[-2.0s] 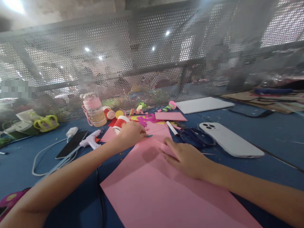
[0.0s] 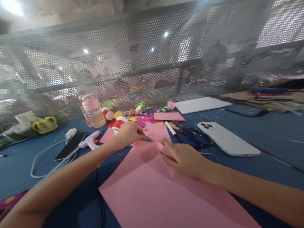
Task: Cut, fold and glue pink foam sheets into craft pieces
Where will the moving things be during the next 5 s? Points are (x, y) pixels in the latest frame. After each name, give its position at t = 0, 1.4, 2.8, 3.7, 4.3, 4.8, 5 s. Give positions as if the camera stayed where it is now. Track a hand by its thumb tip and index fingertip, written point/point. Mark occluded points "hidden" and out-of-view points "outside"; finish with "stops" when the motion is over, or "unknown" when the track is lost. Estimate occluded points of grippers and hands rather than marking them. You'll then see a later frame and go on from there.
large pink foam sheet: (162, 189) (162, 188) (158, 195) (155, 191) stops
left hand: (145, 138)/(143, 139) (144, 135)/(144, 139) (145, 142)/(145, 133) (142, 144)/(146, 133) (139, 145)/(145, 135) stops
right hand: (162, 153)/(162, 149) (162, 153)/(161, 148) (150, 142)/(147, 136) (149, 136)/(146, 138) (149, 138)/(146, 140) (150, 137)/(146, 139) (148, 137)/(146, 137)

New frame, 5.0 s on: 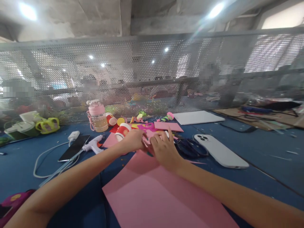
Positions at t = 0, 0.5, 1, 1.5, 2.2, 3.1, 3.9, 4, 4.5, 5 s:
large pink foam sheet: (158, 193) (157, 191) (156, 191) (155, 190) (157, 188) (157, 187) (158, 187) (158, 187) (161, 185) (160, 185)

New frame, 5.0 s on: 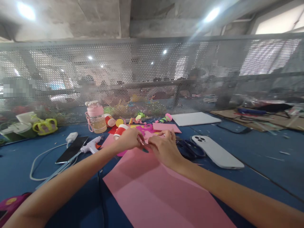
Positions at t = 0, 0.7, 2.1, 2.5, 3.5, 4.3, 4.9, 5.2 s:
large pink foam sheet: (158, 187) (160, 188) (161, 188) (160, 190) (161, 194) (159, 194) (157, 194) (154, 194)
left hand: (143, 149)/(144, 145) (142, 150)/(143, 145) (144, 152)/(143, 146) (146, 155)/(145, 147) (143, 155)/(147, 150) (145, 158)/(148, 153) (143, 158)/(146, 155) (141, 158)/(144, 155)
right hand: (148, 143)/(148, 148) (147, 143)/(149, 146) (147, 144)/(147, 146) (150, 149)/(149, 149) (156, 159)/(156, 157) (155, 160)/(155, 158) (153, 165)/(155, 158) (152, 165)/(155, 160)

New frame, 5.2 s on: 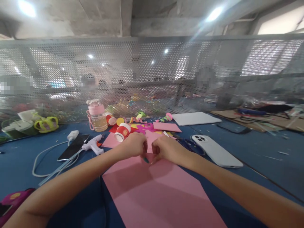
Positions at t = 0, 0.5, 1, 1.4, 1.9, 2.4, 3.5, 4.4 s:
large pink foam sheet: (155, 190) (154, 192) (159, 190) (161, 191) (163, 191) (172, 190) (159, 143) (142, 71)
left hand: (142, 155)/(145, 153) (143, 158)/(146, 153) (146, 155)/(149, 153) (147, 156)/(148, 153) (146, 157)/(148, 154) (146, 155)/(148, 151) (141, 132)/(138, 128) (114, 91)/(110, 87)
right hand: (152, 163)/(155, 157) (154, 162)/(157, 161) (156, 161)/(158, 158) (155, 160)/(157, 156) (156, 158)/(158, 158) (153, 148)/(155, 152) (179, 113)/(178, 116) unknown

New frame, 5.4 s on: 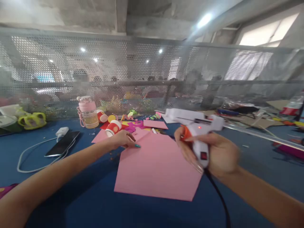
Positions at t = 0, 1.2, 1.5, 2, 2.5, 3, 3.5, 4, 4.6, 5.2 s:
white hot glue gun: (196, 128) (164, 136) (161, 138) (156, 141) (149, 141) (150, 140) (150, 140) (155, 140) (152, 140) (148, 142)
left hand: (139, 146)/(135, 141) (148, 159)/(142, 144) (148, 156)/(136, 134) (145, 155)/(135, 132) (144, 156)/(132, 132) (144, 155)/(131, 129) (144, 155)/(130, 130) (145, 155)/(131, 131) stops
right hand: (190, 138)/(182, 138) (163, 141)/(159, 144) (159, 139)/(156, 146) (151, 143)/(154, 152) (144, 145)/(147, 152) (145, 143)/(149, 150) (144, 143)/(150, 148) (149, 144)/(154, 149) (148, 145)/(152, 150) (145, 146)/(149, 151)

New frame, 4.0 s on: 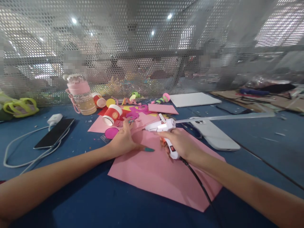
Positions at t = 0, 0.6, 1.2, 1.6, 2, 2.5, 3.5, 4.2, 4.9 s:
white hot glue gun: (165, 130) (162, 131) (155, 133) (160, 131) (164, 130) (164, 130) (169, 126) (168, 126) (152, 131)
right hand: (156, 134)/(163, 142) (154, 136)/(160, 143) (149, 137)/(156, 145) (152, 136)/(158, 143) (156, 135)/(161, 142) (156, 136)/(162, 141) (160, 133)/(167, 138) (164, 128)/(164, 136) (147, 136)/(152, 144)

